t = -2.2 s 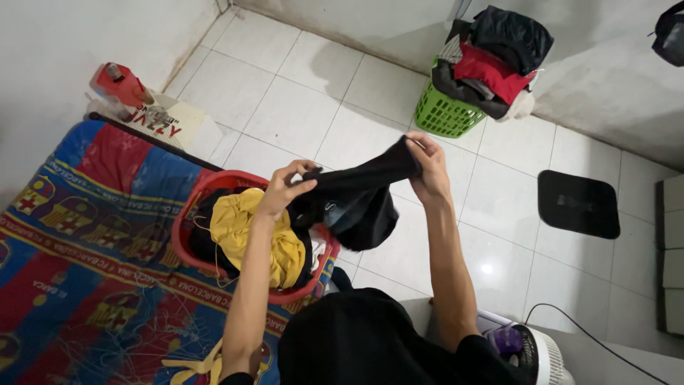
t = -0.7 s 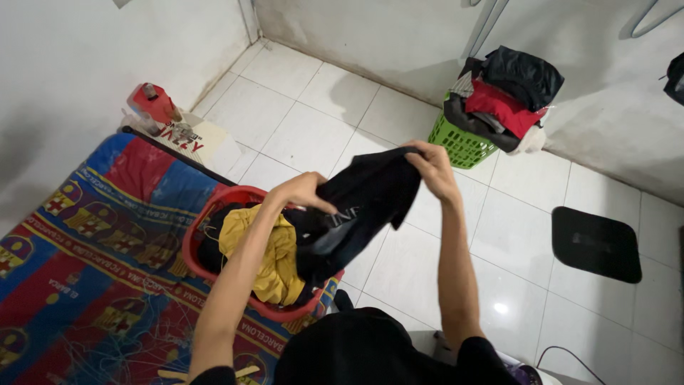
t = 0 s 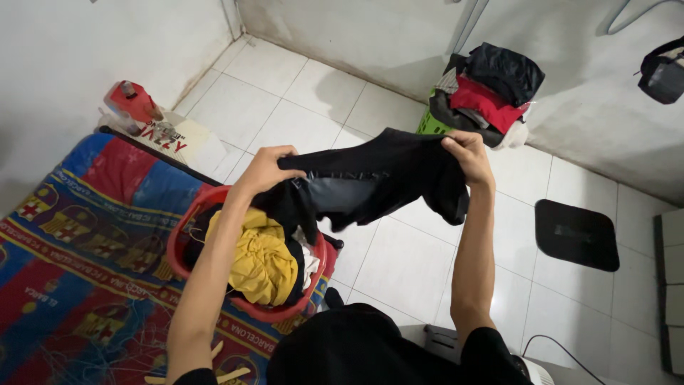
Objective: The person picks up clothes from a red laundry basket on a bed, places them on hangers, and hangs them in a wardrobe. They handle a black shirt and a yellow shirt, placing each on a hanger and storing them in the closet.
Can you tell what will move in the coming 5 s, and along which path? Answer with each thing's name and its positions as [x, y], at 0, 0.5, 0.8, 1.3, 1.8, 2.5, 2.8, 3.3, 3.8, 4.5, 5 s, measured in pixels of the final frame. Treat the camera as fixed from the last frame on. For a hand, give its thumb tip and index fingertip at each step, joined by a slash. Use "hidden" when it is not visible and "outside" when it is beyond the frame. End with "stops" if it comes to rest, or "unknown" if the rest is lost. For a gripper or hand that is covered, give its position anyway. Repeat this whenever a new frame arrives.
black printed T-shirt: [369, 184] [324, 185] [177, 214] [52, 342] outside [169, 340] [211, 256] [322, 225] [415, 188] [374, 173] [338, 171]
yellow wire hanger: [210, 277] [210, 277] [210, 277] [210, 277] [198, 294] [210, 193] [237, 175] [360, 135] [452, 114] [488, 132] [420, 132]
left hand: [304, 176]/[293, 165] [241, 142]/[234, 138] [38, 209]/[28, 209] outside outside [140, 273]/[148, 273] [230, 203]/[232, 206] [350, 145]/[353, 157] [457, 124]/[445, 134] [388, 129]/[377, 134] [358, 124]/[349, 125]
right hand: [441, 143]/[441, 147] [396, 153]/[398, 157] [278, 163]/[278, 155] [254, 290]/[243, 278] [198, 281]/[195, 272] [262, 207]/[259, 205] [301, 224]/[294, 221] [386, 212]/[381, 206] [456, 124]/[456, 121] [483, 157]/[481, 162] [420, 148]/[423, 148]

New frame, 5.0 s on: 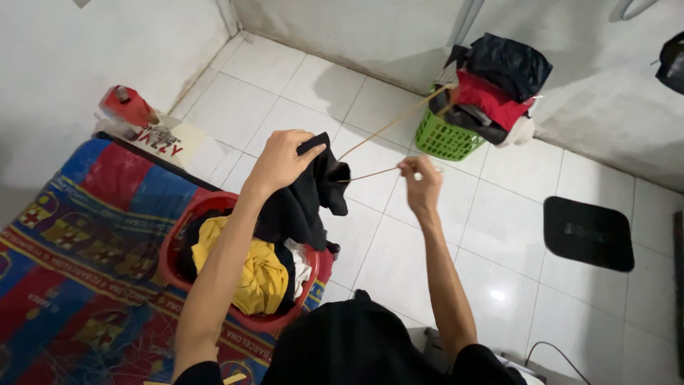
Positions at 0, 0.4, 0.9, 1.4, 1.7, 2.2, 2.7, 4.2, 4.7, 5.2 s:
black printed T-shirt: [302, 196] [303, 191] [305, 188] [312, 197] [311, 196] [327, 197] [306, 195] [347, 191] [381, 194] [389, 190]
yellow wire hanger: [401, 144] [357, 142] [356, 153] [351, 161] [347, 163] [345, 144] [333, 156] [367, 130] [412, 128] [421, 125]
left hand: [323, 146]/[314, 146] [310, 134]/[304, 136] [313, 134]/[308, 132] [310, 133]/[300, 138] [301, 135]/[296, 136] [268, 138]/[271, 147] [259, 135]/[262, 129] [307, 141]/[306, 137] [317, 148]/[324, 138] [310, 153]/[300, 114]
right hand: [399, 163]/[402, 163] [373, 163]/[379, 162] [376, 162]/[375, 161] [368, 182]/[370, 181] [376, 183]/[380, 179] [397, 168]/[400, 158] [384, 178]/[385, 177] [392, 130]/[396, 102] [421, 117]/[415, 124] [435, 113]/[426, 120]

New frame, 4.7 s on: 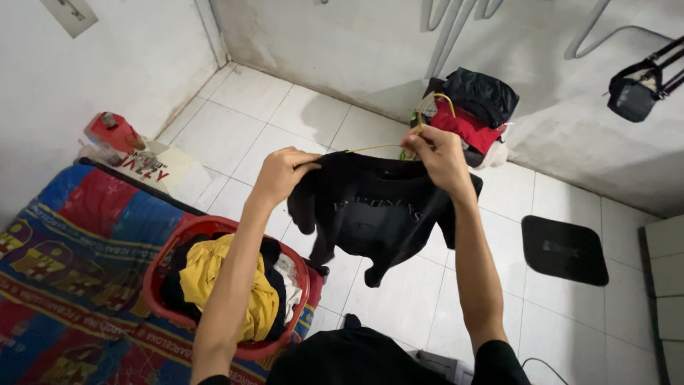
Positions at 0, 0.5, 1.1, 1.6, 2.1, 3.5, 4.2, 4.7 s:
black printed T-shirt: [374, 209] [381, 205] [366, 206] [415, 203] [540, 205] outside outside outside
yellow wire hanger: [401, 148] [409, 146] [404, 152] [461, 162] [577, 184] outside outside outside
left hand: [314, 167]/[319, 158] [306, 173]/[297, 137] [331, 161]/[333, 156] [400, 145]/[397, 143] [499, 154]/[509, 151] outside outside outside
right hand: [409, 138]/[404, 144] [421, 135]/[413, 141] [408, 143]/[400, 146] [476, 170]/[471, 165] [596, 191]/[590, 189] outside outside outside

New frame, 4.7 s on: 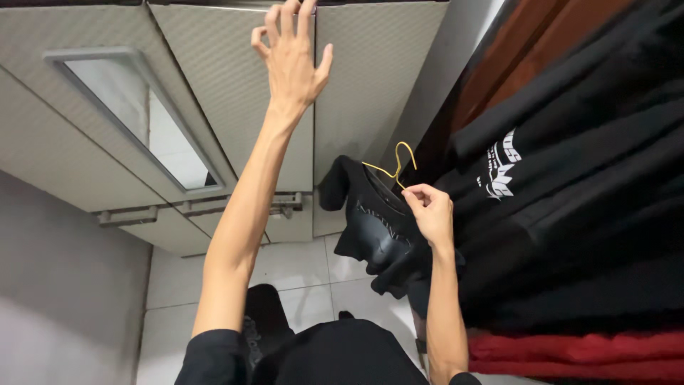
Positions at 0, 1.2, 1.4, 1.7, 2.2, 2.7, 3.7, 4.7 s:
black printed T-shirt: [383, 230] [329, 239] [325, 248] [312, 265] [289, 279] [298, 254] [344, 203] [361, 91]
yellow wire hanger: [395, 178] [307, 180] [294, 181] [280, 186] [268, 171] [288, 160] [334, 97] [376, 29]
cream wardrobe door with gray latch: [246, 102] [216, 125] stops
plain cream wardrobe door: [369, 91] [369, 91] [369, 91] [375, 83] [411, 120] [449, 123] [446, 109] [446, 109]
left hand: [329, 53]/[312, 5] [306, 188]/[302, 168] [297, 176]/[300, 170] [284, 176]/[289, 175] [282, 171]/[288, 170] [305, 151]/[309, 144] [343, 90]/[343, 86] [377, 105]/[374, 91]
right hand: [406, 191]/[407, 190] [327, 194]/[322, 194] [313, 197]/[308, 197] [305, 120]/[309, 90] [361, 180]/[373, 159] [436, 178]/[452, 156] [354, 152]/[358, 143] [374, 41]/[378, 38]

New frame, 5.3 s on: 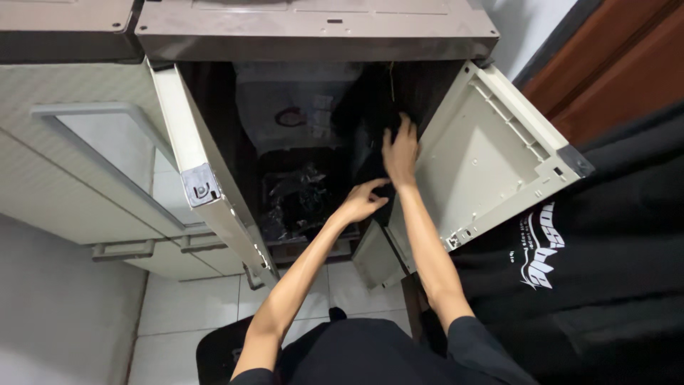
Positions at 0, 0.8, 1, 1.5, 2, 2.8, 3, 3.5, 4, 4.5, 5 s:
left hand: [384, 200]/[386, 179] [368, 276]/[368, 271] [383, 330]/[385, 323] outside outside outside outside unknown
right hand: [389, 131]/[402, 115] [406, 292]/[409, 293] [418, 356]/[422, 359] outside outside outside outside unknown

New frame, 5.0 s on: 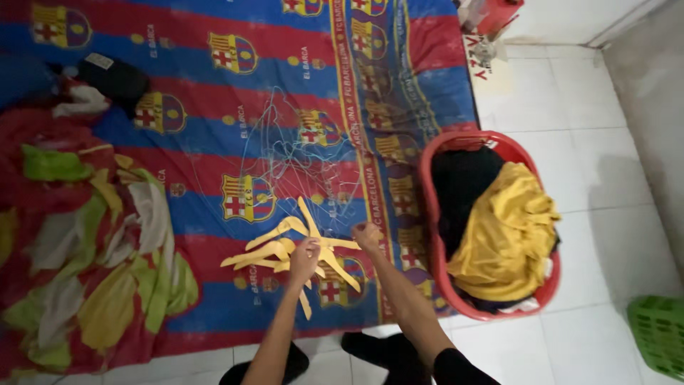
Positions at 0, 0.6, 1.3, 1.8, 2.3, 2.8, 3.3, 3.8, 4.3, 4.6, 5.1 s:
teal wire hanger: hidden [337, 174] [369, 168] [388, 177] [448, 151] [660, 102] [669, 168] [624, 242] [552, 156] [504, 168] [478, 165]
tangle of thin wire hangers: [294, 155] [294, 155] [294, 155] [294, 171] [310, 167] [339, 174] [357, 182] [308, 160] stops
left hand: [320, 245]/[319, 239] [292, 234]/[293, 230] [315, 233]/[317, 230] [316, 232]/[299, 215] [337, 215]/[311, 183] [434, 171]/[421, 149] [474, 163]/[462, 151] [449, 123]/[452, 120] [451, 183]/[436, 163] [478, 182]/[480, 183] [475, 191]/[472, 179]
right hand: [349, 223]/[351, 226] [333, 203]/[338, 207] [355, 206]/[356, 207] [413, 255]/[412, 253] [521, 280]/[512, 279] outside outside outside [545, 267]/[537, 270] [476, 271]/[471, 269] [572, 256]/[582, 259]

